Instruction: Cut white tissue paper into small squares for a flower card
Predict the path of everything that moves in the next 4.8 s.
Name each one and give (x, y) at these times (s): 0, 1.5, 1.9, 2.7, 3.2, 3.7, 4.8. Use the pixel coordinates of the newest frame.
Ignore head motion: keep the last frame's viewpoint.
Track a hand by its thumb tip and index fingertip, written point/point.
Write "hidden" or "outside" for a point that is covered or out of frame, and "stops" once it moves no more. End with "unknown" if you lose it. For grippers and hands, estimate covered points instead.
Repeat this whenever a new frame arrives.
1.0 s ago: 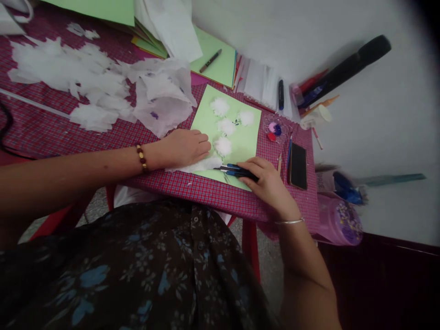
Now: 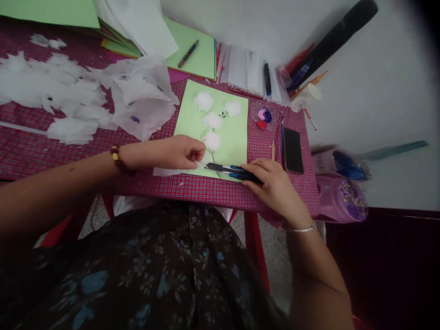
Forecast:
blue and black utility knife: (236, 172) (234, 164) (229, 167) (247, 176) (245, 181) (248, 181) (247, 174)
white tissue paper strip: (180, 171) (191, 171) (195, 170) (204, 176) (212, 175) (221, 174) (219, 169)
left hand: (195, 164)/(195, 164) (191, 165)/(192, 170) (194, 165)/(196, 167) (212, 166)/(214, 173) (202, 181)/(206, 164) (211, 175)/(206, 176) (198, 181)/(208, 168)
right hand: (244, 180)/(237, 167) (243, 172)/(237, 160) (237, 173)/(230, 163) (256, 183)/(250, 172) (252, 188)/(247, 176) (253, 187)/(247, 175) (253, 180)/(248, 169)

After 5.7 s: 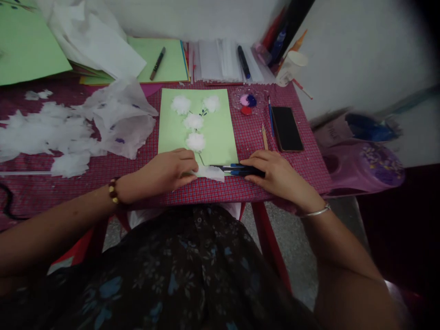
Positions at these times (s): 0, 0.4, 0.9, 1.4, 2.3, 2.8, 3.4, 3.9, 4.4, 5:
blue and black utility knife: (238, 170) (240, 173) (234, 175) (238, 174) (249, 162) (248, 163) (246, 163) (236, 168) (234, 170) (237, 173)
white tissue paper strip: (208, 171) (210, 173) (207, 174) (209, 177) (204, 172) (217, 168) (216, 176) (218, 179) (211, 170) (215, 169)
left hand: (197, 175)/(193, 177) (202, 174)/(195, 178) (203, 174)/(195, 175) (208, 174)/(206, 173) (219, 163)/(217, 165) (209, 170)/(207, 169) (210, 176)/(207, 178) (210, 175)/(210, 175) (202, 160)/(204, 156) (210, 176)/(202, 177)
right hand: (246, 173)/(236, 165) (248, 178)/(239, 169) (241, 181)/(234, 169) (246, 180)/(239, 168) (255, 164)/(246, 156) (254, 166)/(245, 158) (255, 167)/(246, 158) (245, 170)/(237, 163) (242, 174)/(232, 166) (243, 177)/(234, 168)

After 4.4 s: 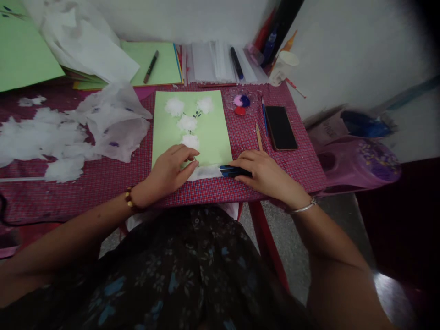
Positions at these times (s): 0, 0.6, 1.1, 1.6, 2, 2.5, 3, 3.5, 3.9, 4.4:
blue and black utility knife: (228, 171) (232, 174) (232, 174) (230, 182) (228, 187) (232, 180) (226, 178) (222, 185) (241, 172) (211, 153)
white tissue paper strip: (204, 171) (209, 170) (210, 170) (209, 172) (207, 173) (203, 171) (198, 173) (195, 175) (192, 173) (196, 172)
left hand: (196, 162)/(198, 157) (204, 178)/(197, 179) (206, 188)/(207, 174) (204, 193)/(211, 170) (203, 193)/(211, 170) (199, 164)/(188, 170) (203, 167)/(188, 169) (202, 166)/(190, 170) (191, 157)/(175, 162) (192, 179)/(186, 167)
right hand: (236, 175)/(227, 166) (238, 177)/(228, 169) (238, 178)/(229, 169) (236, 189)/(230, 178) (236, 197)/(233, 184) (240, 188)/(234, 177) (234, 184)/(226, 174) (234, 193)/(226, 183) (244, 183)/(242, 171) (216, 169)/(218, 161)

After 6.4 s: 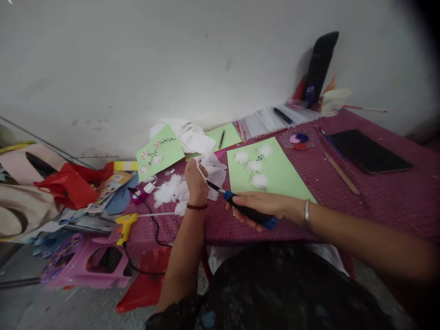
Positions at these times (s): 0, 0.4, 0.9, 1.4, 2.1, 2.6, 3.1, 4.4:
blue and black utility knife: (241, 204) (242, 203) (243, 197) (246, 191) stops
white tissue paper strip: (202, 170) (206, 169) (207, 164) stops
left hand: (193, 156)/(199, 167) (197, 157)/(201, 168) (206, 156)/(210, 161) (215, 161)/(215, 158) (216, 161)/(218, 161) (224, 168)/(224, 163) (223, 170)/(225, 160) (217, 164)/(213, 161)
right hand: (229, 199)/(231, 210) (228, 197)/(232, 208) (233, 188)/(230, 196) (237, 181)/(232, 191) stops

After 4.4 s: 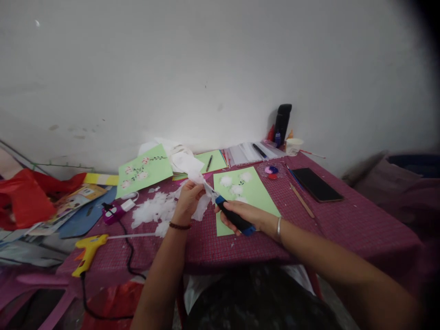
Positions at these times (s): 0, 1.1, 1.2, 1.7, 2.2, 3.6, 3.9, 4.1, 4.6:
white tissue paper strip: (199, 184) (206, 190) (206, 190) (208, 189) (209, 189) (212, 193) (213, 193) (214, 193) (210, 193)
left hand: (206, 185)/(203, 182) (200, 177)/(206, 181) (200, 176)/(208, 182) (205, 180)/(208, 183) (212, 186)/(213, 191) (216, 192)/(216, 194) unknown
right hand: (221, 203)/(216, 212) (221, 203)/(215, 210) (221, 204)/(215, 211) (223, 201)/(216, 210) (224, 201)/(217, 209) (226, 197)/(225, 216) (226, 199)/(229, 221) (227, 198)/(221, 212) (226, 198)/(219, 211)

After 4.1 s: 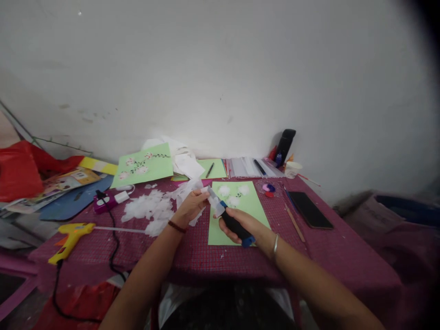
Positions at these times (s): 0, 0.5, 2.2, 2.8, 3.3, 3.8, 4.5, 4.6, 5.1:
blue and black utility knife: (231, 221) (231, 220) (268, 200) (272, 204) stops
white tissue paper strip: (213, 200) (209, 199) (208, 195) (224, 209) (229, 207) (228, 204) (231, 205) (234, 206) (231, 212)
left hand: (211, 194)/(212, 196) (209, 193)/(208, 195) (207, 200)/(209, 179) (221, 215)/(228, 194) (234, 213)/(233, 217) (232, 208)/(225, 216) (233, 219)/(232, 209) (233, 223)/(234, 210) (232, 218)/(235, 214)
right hand: (226, 207)/(218, 220) (225, 207)/(215, 219) (265, 195)/(264, 188) (230, 201)/(229, 198) (237, 207)/(232, 193) (232, 208)/(232, 200) (241, 198)/(243, 197) (243, 196)/(246, 196) (233, 209)/(237, 209)

